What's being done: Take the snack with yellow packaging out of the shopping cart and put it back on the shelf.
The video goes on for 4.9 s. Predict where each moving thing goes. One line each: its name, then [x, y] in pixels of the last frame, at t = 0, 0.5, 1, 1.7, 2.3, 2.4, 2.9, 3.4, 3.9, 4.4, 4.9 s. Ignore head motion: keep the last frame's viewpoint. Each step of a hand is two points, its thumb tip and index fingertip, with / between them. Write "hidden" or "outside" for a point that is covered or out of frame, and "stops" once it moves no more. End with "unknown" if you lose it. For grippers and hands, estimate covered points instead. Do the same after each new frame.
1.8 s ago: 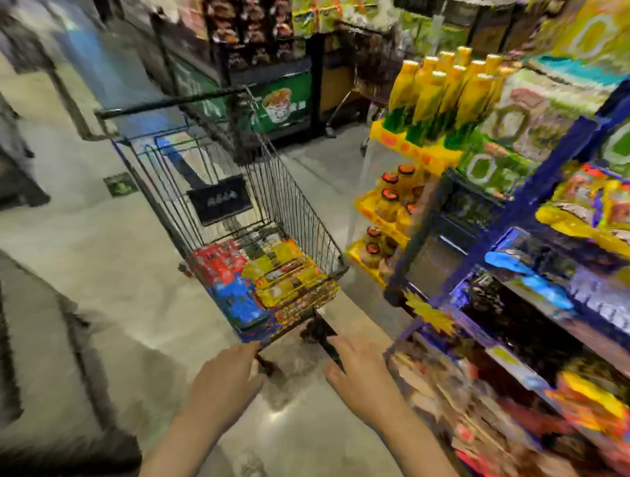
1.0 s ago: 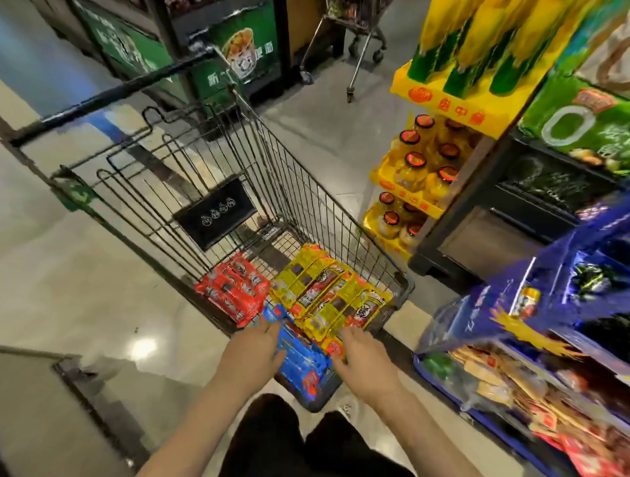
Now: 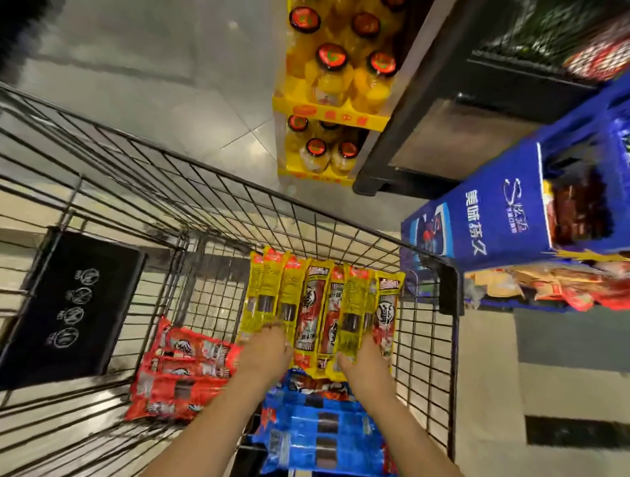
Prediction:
yellow sausage snack packet: [288, 305] [293, 310] [293, 332] outside outside outside outside outside hidden hidden hidden
yellow sausage snack packet: [351, 318] [351, 319] [387, 362] outside outside outside outside outside outside outside outside
left hand: [290, 342]/[282, 338] [303, 331]/[288, 333] [308, 361]/[285, 343] outside outside outside unknown
right hand: [337, 352]/[357, 338] [336, 342]/[353, 344] [368, 392]/[390, 370] outside outside outside outside unknown

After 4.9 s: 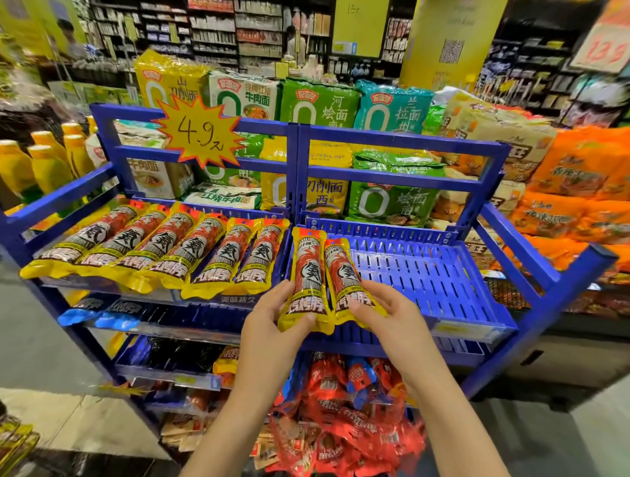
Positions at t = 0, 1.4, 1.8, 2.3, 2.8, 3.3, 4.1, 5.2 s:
yellow sausage snack packet: [308, 279] [299, 264] stops
left hand: [316, 312]/[298, 276] outside outside outside outside outside outside outside
right hand: [348, 298]/[359, 274] outside outside outside outside outside outside outside

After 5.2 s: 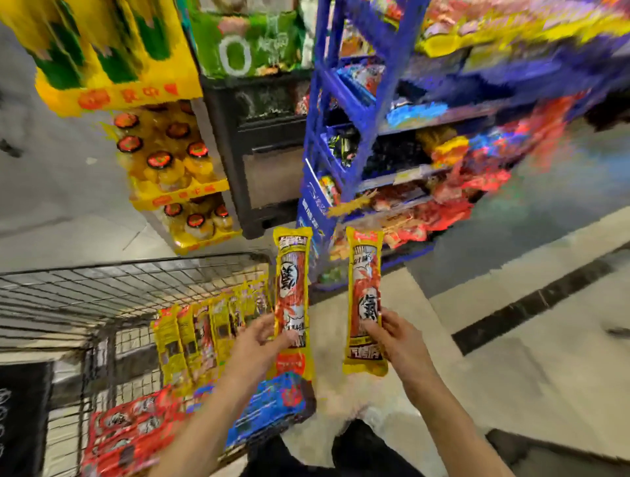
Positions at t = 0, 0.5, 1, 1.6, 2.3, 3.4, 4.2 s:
yellow sausage snack packet: [292, 300] [508, 284] [581, 190] [605, 122] [626, 105] outside outside
yellow sausage snack packet: [365, 300] [598, 334] outside outside outside [624, 4] [624, 4]
left hand: [296, 336]/[284, 318] [514, 319]/[503, 302] [599, 216]/[567, 205] [613, 148]/[601, 139] outside/[618, 117] outside/[622, 109] [557, 118]/[539, 89]
right hand: [361, 324]/[361, 314] [591, 351]/[581, 344] outside outside outside/[616, 17] outside outside

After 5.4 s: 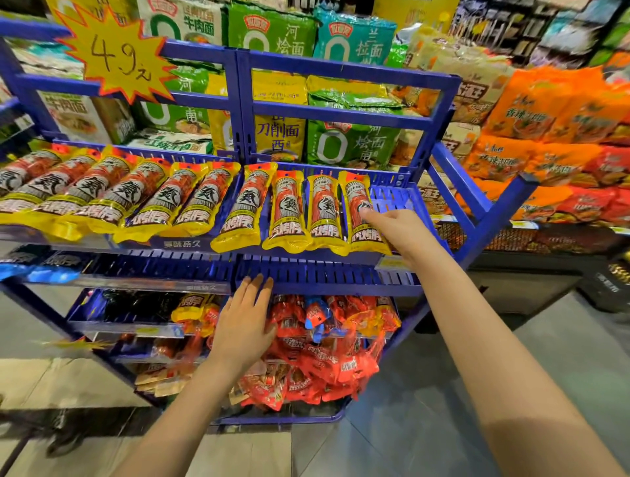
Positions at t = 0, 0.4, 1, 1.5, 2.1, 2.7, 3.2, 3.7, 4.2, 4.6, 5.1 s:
left hand: [278, 319]/[268, 275] [211, 340]/[196, 310] outside outside outside outside outside outside outside outside outside
right hand: [361, 206]/[373, 224] [284, 233]/[285, 208] outside outside outside outside outside outside outside outside outside

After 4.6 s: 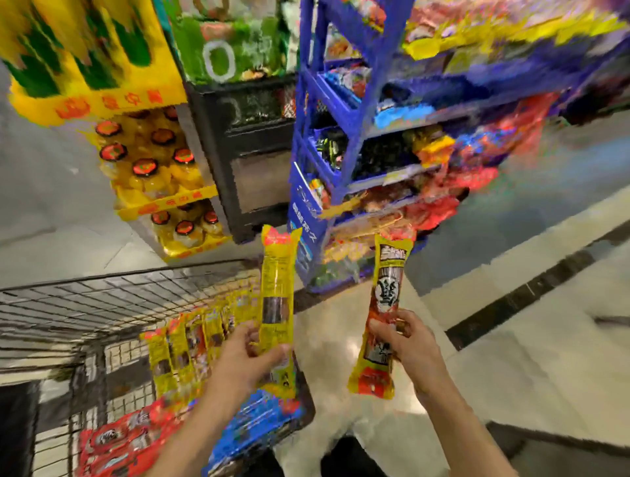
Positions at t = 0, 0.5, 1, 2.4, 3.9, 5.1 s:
yellow sausage snack packet: [277, 310] [500, 271] [526, 194] outside outside outside
yellow sausage snack packet: [383, 315] [579, 312] [622, 235] outside outside outside
left hand: [287, 352]/[274, 332] [521, 309]/[506, 290] [549, 219]/[538, 208] outside outside outside
right hand: [371, 325]/[378, 315] [573, 317]/[577, 309] [619, 231]/[623, 229] outside outside outside

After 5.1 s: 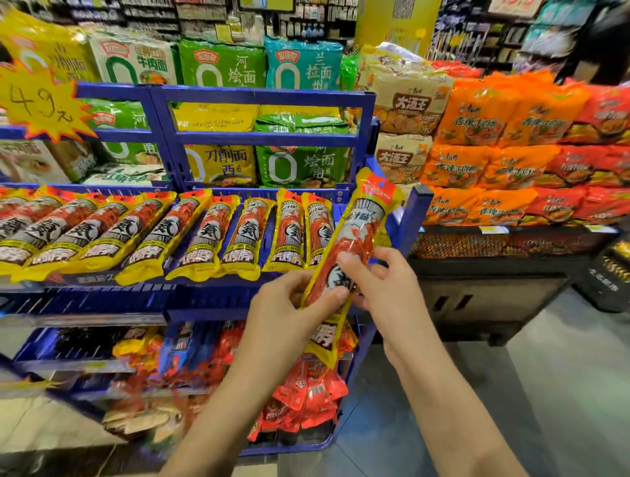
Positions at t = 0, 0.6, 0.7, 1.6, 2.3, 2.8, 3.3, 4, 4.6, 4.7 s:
yellow sausage snack packet: [345, 264] [353, 230] [353, 232] hidden hidden hidden hidden hidden hidden hidden
left hand: [349, 289]/[344, 279] [273, 294]/[258, 265] [273, 295]/[258, 265] [211, 238]/[197, 210] outside outside outside outside outside outside
right hand: [337, 253]/[356, 249] [362, 216]/[374, 211] [361, 220]/[372, 214] [264, 198]/[273, 179] outside outside outside outside outside outside

